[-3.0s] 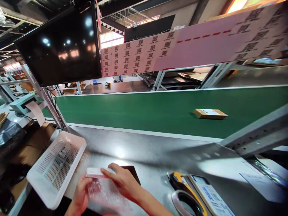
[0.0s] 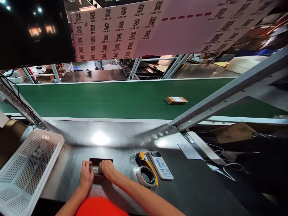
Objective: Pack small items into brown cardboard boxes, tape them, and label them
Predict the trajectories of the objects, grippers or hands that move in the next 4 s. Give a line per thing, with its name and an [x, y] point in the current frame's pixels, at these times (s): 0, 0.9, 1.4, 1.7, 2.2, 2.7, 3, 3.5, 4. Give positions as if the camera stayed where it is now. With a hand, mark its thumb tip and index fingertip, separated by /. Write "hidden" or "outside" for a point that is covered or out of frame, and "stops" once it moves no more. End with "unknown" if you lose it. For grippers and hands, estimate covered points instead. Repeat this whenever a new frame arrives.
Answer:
small brown cardboard box: [101, 166] [106, 167] [107, 166] [106, 170] [112, 173] [105, 178] [96, 175] [93, 176] [93, 173]
bubble-wrapped small item: [95, 170] [100, 168] [103, 171] [105, 172] hidden hidden hidden hidden hidden
yellow tape dispenser with tape roll: [146, 170] [146, 170] [146, 170] [146, 170] [146, 170] [139, 178] [105, 177] [104, 178] [103, 176]
left hand: [90, 169]/[92, 165] [97, 170]/[98, 170] [101, 174]/[103, 170] [105, 178]/[103, 171] [100, 167]/[104, 160] [96, 177]/[103, 170] [95, 181]/[103, 173] [98, 168]/[101, 173] [91, 166]/[93, 169]
right hand: [100, 168]/[101, 168] [101, 177]/[100, 176] unknown

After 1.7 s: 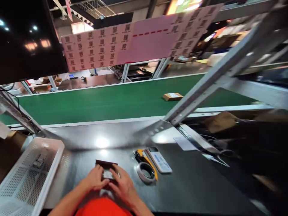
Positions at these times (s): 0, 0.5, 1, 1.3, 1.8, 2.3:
small brown cardboard box: [107, 170] [111, 173] [108, 179] [101, 177] stops
yellow tape dispenser with tape roll: [145, 166] [145, 166] [139, 176] [105, 177] [104, 178] [103, 176]
left hand: [108, 180]/[105, 174] [102, 170]/[106, 162] [100, 181]/[105, 173] [98, 185]/[106, 175] [100, 171]/[103, 176] [93, 170]/[96, 173]
right hand: [111, 184]/[108, 173] [118, 176]/[117, 169] [147, 177]/[145, 173] [124, 189]/[117, 181] [125, 188]/[116, 178] [126, 191]/[114, 178]

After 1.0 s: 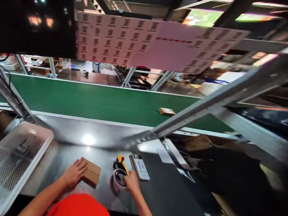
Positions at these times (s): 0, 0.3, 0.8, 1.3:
small brown cardboard box: [90, 172] [84, 170] stops
yellow tape dispenser with tape roll: [120, 174] [87, 171] [85, 172] [84, 168]
left hand: [81, 173]/[88, 166] [79, 176]/[88, 168] [84, 164]/[86, 169] [77, 161]/[79, 165]
right hand: [125, 175]/[124, 171] [102, 183]/[99, 175] [104, 182]/[97, 172] [104, 184]/[95, 172]

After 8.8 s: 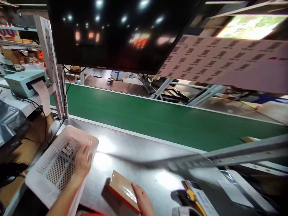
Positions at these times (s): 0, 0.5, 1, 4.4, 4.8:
small brown cardboard box: hidden [126, 173] [126, 173] [127, 180] [124, 180]
white shipping label: [69, 148] [70, 151] [80, 154] [137, 184] [132, 183]
left hand: [91, 153]/[91, 148] [74, 156]/[75, 156] [73, 160]/[73, 161] [118, 190]/[121, 190] [114, 193]/[117, 195]

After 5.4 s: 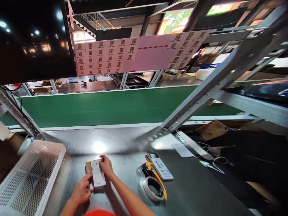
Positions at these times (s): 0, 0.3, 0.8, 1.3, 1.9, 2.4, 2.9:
white shipping label: [98, 173] [98, 173] [97, 174] [99, 175] [99, 179] [97, 173] [96, 173]
white label backing paper: hidden hidden hidden hidden [75, 199] [77, 193] [77, 195]
left hand: [88, 191]/[90, 192] [89, 190]/[90, 192] [92, 190]/[90, 192] [91, 190]/[89, 193] [68, 204]/[71, 205] [71, 201]/[72, 203] [71, 203]/[72, 205]
right hand: [102, 163]/[99, 158] [100, 163]/[98, 157] [98, 168]/[96, 158] [97, 171]/[94, 161] [95, 182]/[91, 165] [97, 183]/[91, 167] [95, 179]/[95, 171]

